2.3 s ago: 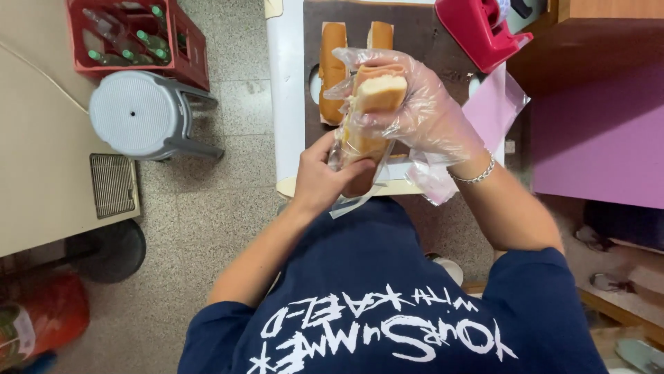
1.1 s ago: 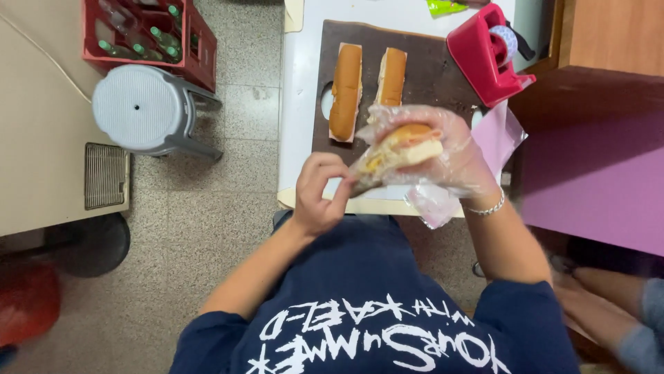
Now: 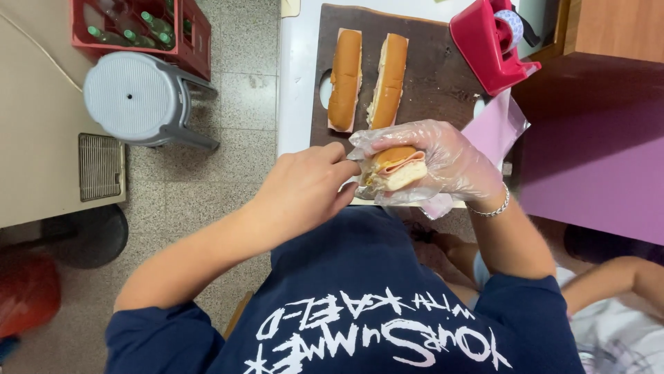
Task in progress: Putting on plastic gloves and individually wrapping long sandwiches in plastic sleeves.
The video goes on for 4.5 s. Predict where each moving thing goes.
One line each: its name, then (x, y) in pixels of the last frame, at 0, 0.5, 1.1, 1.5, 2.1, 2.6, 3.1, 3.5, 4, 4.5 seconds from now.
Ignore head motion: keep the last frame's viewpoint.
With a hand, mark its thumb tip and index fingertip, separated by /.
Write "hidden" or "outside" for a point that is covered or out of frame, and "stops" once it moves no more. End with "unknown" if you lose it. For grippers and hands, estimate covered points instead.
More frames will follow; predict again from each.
long ham sandwich: (394, 169) (394, 169) (398, 164) (413, 155) (423, 116) (408, 114) (399, 131) (395, 133) (380, 129) (383, 139)
clear plastic sleeve: (373, 177) (374, 178) (381, 171) (397, 160) (408, 128) (395, 125) (388, 140) (386, 140) (386, 131) (389, 141)
left hand: (352, 186)/(345, 179) (351, 187)/(351, 182) (365, 177)/(352, 179) (389, 176)/(386, 164) (402, 173)/(384, 104) (395, 159)/(383, 119) (395, 171)/(385, 129) (402, 166)/(388, 116) (399, 158)/(381, 106) (391, 163)/(381, 118)
right hand: (385, 195)/(374, 150) (388, 195)/(374, 150) (390, 190)/(377, 140) (402, 184)/(388, 128) (411, 140)/(422, 74) (418, 121)/(429, 65) (404, 151)/(402, 88) (411, 140)/(396, 89) (422, 147)/(429, 130) (430, 166)/(414, 163)

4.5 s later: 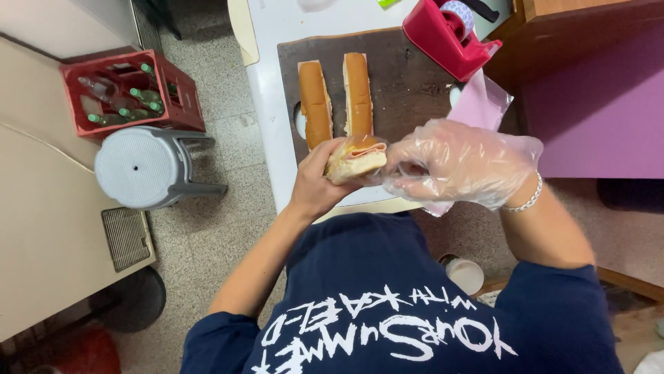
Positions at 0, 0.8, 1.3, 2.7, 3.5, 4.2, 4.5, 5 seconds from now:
long ham sandwich: (356, 160) (356, 158) (354, 159) (354, 161) (351, 152) (353, 141) (350, 142) (367, 150)
clear plastic sleeve: (358, 163) (357, 161) (357, 162) (355, 164) (353, 159) (358, 136) (357, 136) (368, 136)
left hand: (369, 180)/(348, 141) (370, 184)/(347, 144) (369, 181)/(348, 142) (370, 187)/(350, 147) (331, 147)/(342, 115) (340, 127)/(351, 93) (331, 129)/(345, 94) (378, 191)/(369, 158)
right hand: (398, 181)/(383, 180) (393, 172)/(378, 170) (385, 192)/(356, 169) (392, 180)/(395, 181) (382, 148)/(402, 156) (379, 129)/(402, 128) (383, 129)/(395, 125) (378, 115)/(398, 112)

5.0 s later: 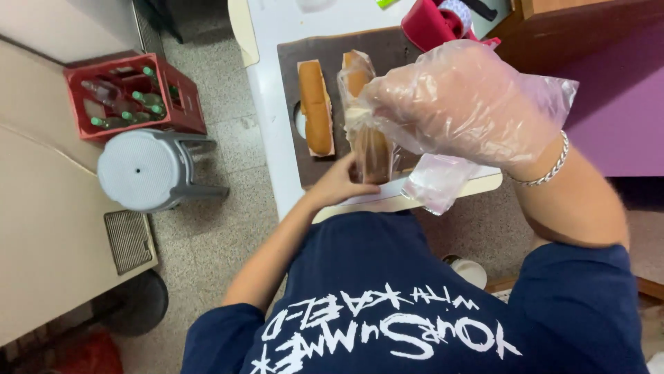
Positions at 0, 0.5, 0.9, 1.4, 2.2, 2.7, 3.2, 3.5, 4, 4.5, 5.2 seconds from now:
long ham sandwich: (367, 143) (368, 101) (381, 166) (378, 173) (374, 163) (363, 160) (407, 92) (419, 101) (384, 130) (352, 150) (333, 163)
clear plastic sleeve: (367, 130) (376, 98) (385, 169) (381, 177) (377, 170) (365, 167) (403, 102) (407, 110) (374, 130) (341, 151) (320, 156)
left hand: (378, 186)/(370, 153) (325, 131)/(312, 100) (342, 148)/(329, 111) (324, 137)/(324, 138) (344, 158)/(339, 156) (336, 148)/(335, 152) (381, 187)/(359, 151) (341, 160)/(347, 141) (296, 151)/(306, 147) (293, 161)/(287, 144) (317, 151)/(291, 143)
right hand: (376, 105)/(396, 101) (461, 46)/(432, 19) (423, 124)/(359, 146) (386, 178)/(357, 150) (382, 168)/(353, 137) (359, 183)/(353, 131) (412, 94)/(420, 65) (440, 97)/(426, 74) (458, 101)/(441, 86) (426, 117)/(406, 113) (396, 149)/(401, 143)

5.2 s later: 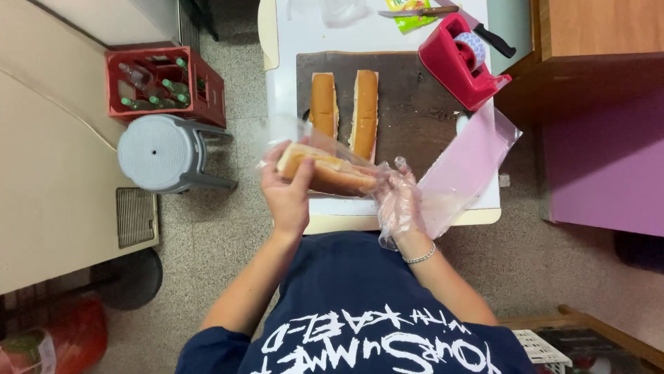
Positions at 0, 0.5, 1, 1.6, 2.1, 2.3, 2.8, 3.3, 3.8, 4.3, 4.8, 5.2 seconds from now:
long ham sandwich: (328, 172) (362, 186) (369, 184) (376, 190) (373, 184) (372, 181) (370, 188) (370, 188) (370, 186) (363, 186) (359, 183) (383, 189)
clear plastic sleeve: (316, 164) (366, 178) (372, 179) (378, 185) (375, 176) (374, 174) (373, 182) (373, 180) (371, 180) (361, 180) (362, 177) (389, 174)
left hand: (312, 159)/(289, 148) (373, 171)/(366, 156) (360, 166)/(364, 158) (384, 163)/(383, 158) (376, 143)/(363, 145) (376, 141)/(372, 128) (374, 145)/(374, 142) (363, 155)/(365, 147) (353, 150)/(366, 150) (332, 151)/(344, 152) (370, 209)/(361, 167) (384, 175)/(385, 168)
right hand: (393, 168)/(399, 163) (350, 208)/(363, 160) (382, 170)/(390, 152) (390, 170)/(391, 153) (395, 150)/(404, 142) (412, 145)/(411, 146) (387, 166)/(410, 131) (400, 157)/(405, 149) (441, 152)/(415, 139) (375, 171)/(377, 169) (381, 153)/(387, 158) (427, 117)/(426, 123)

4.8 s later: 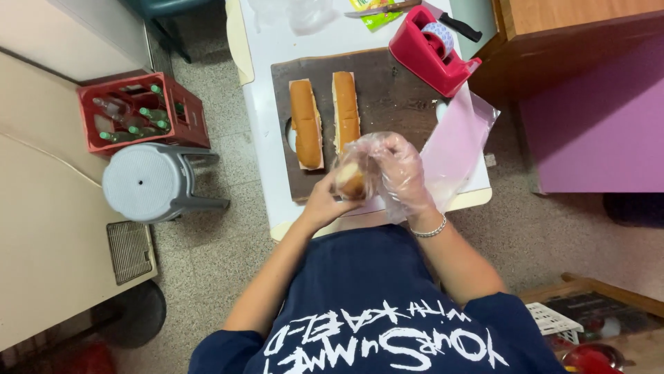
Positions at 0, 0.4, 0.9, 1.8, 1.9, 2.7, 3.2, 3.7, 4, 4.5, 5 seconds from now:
long ham sandwich: (351, 181) (375, 184) (394, 136) (390, 123) (390, 123) (385, 119) stops
clear plastic sleeve: (353, 175) (378, 168) (390, 120) (387, 114) (387, 115) (385, 110) (384, 113) (384, 113) (387, 118) (384, 119) (381, 116)
left hand: (365, 206)/(350, 166) (374, 170)/(374, 164) (394, 111)/(391, 123) (375, 158)/(369, 154) (373, 158)/(371, 154) (368, 163)/(370, 162) (368, 163)/(370, 162) (381, 154)/(369, 160) (388, 154)/(370, 160) (385, 165)/(368, 169) (376, 178)/(364, 179)
right hand: (368, 148)/(374, 152) (407, 107)/(407, 113) (489, 123)/(481, 128) (413, 146)/(413, 134) (408, 149)/(407, 140) (408, 150)/(405, 153) (414, 151)/(411, 152) (408, 167)/(410, 148) (408, 173)/(407, 153) (403, 128)/(407, 117) (400, 117)/(399, 114)

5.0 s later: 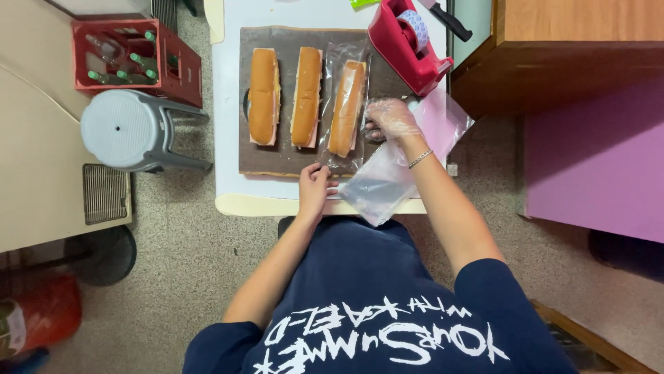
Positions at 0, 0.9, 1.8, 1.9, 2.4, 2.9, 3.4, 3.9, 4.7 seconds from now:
left hand: (326, 167)/(319, 166) (329, 170)/(327, 168) (338, 168)/(342, 168) (339, 175)/(346, 175) (384, 204)/(374, 178) (350, 246)/(348, 241) (341, 249)/(346, 241) (367, 219)/(368, 225) (368, 222)/(359, 221)
right hand: (364, 109)/(368, 106) (367, 96)/(375, 98) (375, 96)/(375, 94) (385, 102)/(376, 98) (370, 134)/(355, 124) (357, 181)/(351, 171) (436, 222)/(438, 219) (440, 193)/(444, 187) (422, 163)/(420, 160)

